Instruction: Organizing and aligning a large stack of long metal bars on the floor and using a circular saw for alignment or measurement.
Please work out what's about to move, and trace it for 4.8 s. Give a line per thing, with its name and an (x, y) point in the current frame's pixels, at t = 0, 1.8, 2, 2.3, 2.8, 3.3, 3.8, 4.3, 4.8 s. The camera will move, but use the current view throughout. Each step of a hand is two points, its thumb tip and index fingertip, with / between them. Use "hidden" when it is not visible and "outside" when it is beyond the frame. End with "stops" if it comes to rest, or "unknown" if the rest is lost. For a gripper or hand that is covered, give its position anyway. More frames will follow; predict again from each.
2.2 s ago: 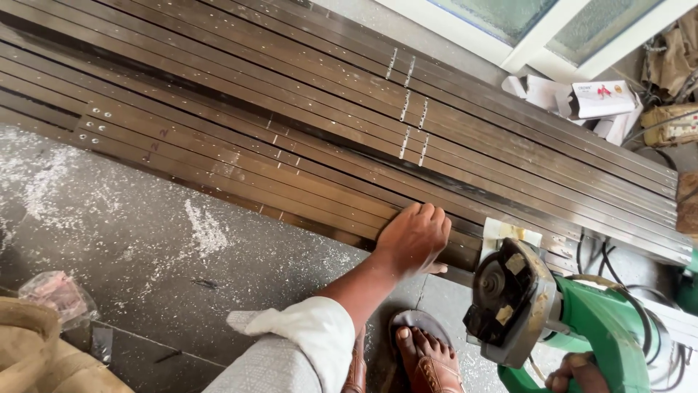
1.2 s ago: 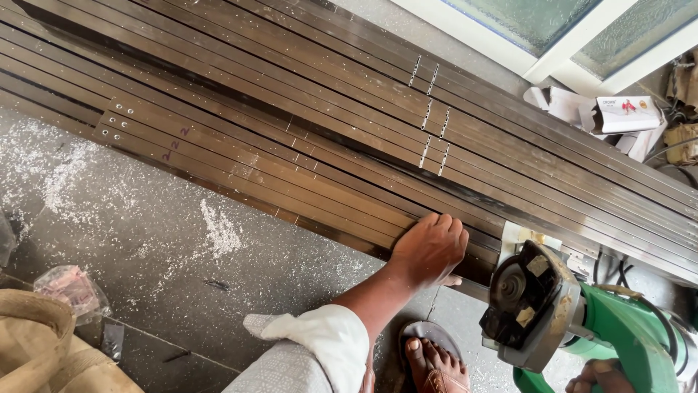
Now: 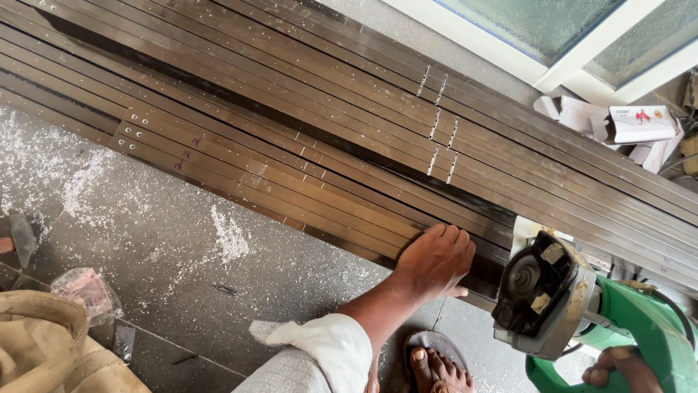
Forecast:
green circular saw: (598, 313) outside stops
flat metal file: hidden hidden hidden outside (572, 339) (565, 343) outside stops
bundle of slotted brown metal bars: (445, 257) (485, 271) (490, 278) (487, 281) (484, 291) (489, 287) (477, 278) (477, 279) (484, 279)
left hand: (463, 295)/(444, 253) (457, 293)/(449, 245) (461, 300)/(443, 250) (453, 301)/(436, 249) (451, 303)/(437, 254) (454, 314)/(438, 254) (462, 298)/(428, 239) stops

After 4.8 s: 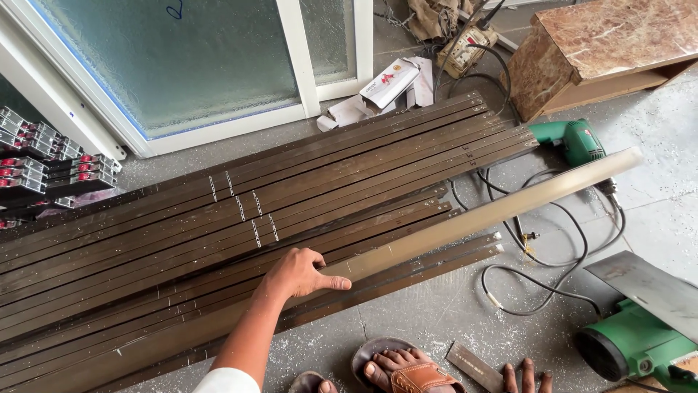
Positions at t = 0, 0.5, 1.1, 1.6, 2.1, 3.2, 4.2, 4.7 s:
bundle of slotted brown metal bars: (365, 264) (332, 269) (271, 278) (254, 384) (288, 392) (246, 374) outside outside
bundle of marked brown metal bars: hidden hidden hidden (197, 347) (197, 347) (197, 347) (197, 347) (177, 365)
left hand: (348, 291)/(320, 269) (323, 313)/(285, 282) (244, 319)/(208, 285) (204, 392)/(187, 355) outside outside/(218, 358) outside/(171, 374) (159, 389)/(145, 349)

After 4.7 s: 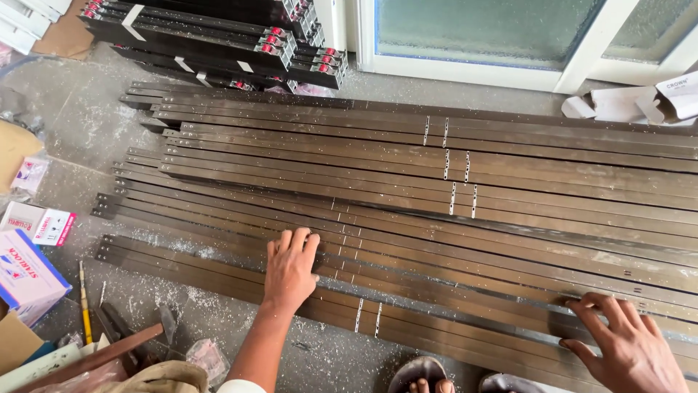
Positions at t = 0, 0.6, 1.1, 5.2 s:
bundle of marked brown metal bars: (349, 273) (347, 267) (342, 258) hidden
bundle of slotted brown metal bars: (464, 200) (464, 200) (464, 200) (346, 264)
left hand: (314, 277)/(316, 239) (303, 265)/(318, 244) (301, 261)/(309, 231) unknown
right hand: (567, 347)/(576, 306) (559, 333)/(568, 291) (597, 328)/(608, 279) (473, 298)/(467, 252)

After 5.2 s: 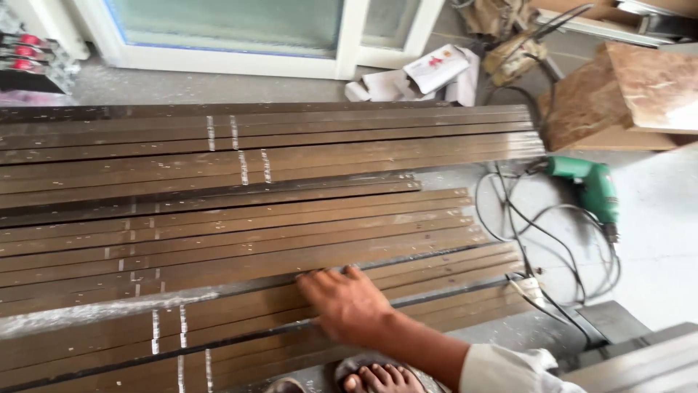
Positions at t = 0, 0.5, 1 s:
bundle of slotted brown metal bars: (169, 329) (106, 345) (106, 345)
right hand: (314, 322)/(299, 276) (401, 300)/(394, 300) (516, 275)/(517, 260)

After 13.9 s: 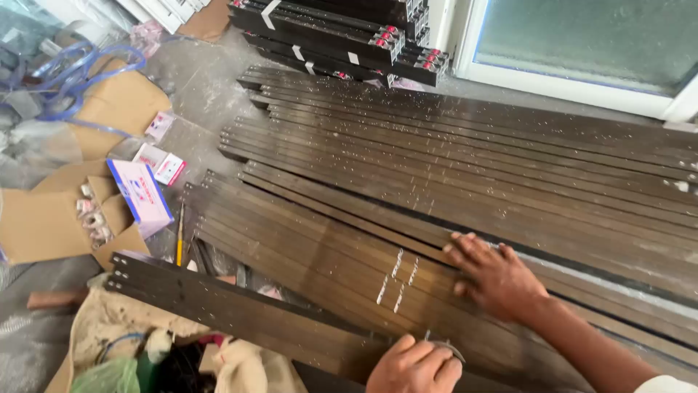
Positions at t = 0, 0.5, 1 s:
bundle of marked brown metal bars: (365, 360) (337, 375) (294, 325)
bundle of slotted brown metal bars: (480, 271) (492, 285) (473, 264)
left hand: (452, 370)/(445, 364) (443, 381)/(441, 383) (450, 342)/(440, 357)
right hand: (456, 287)/(453, 243) (472, 278)/(477, 251) (533, 306)/(536, 265)

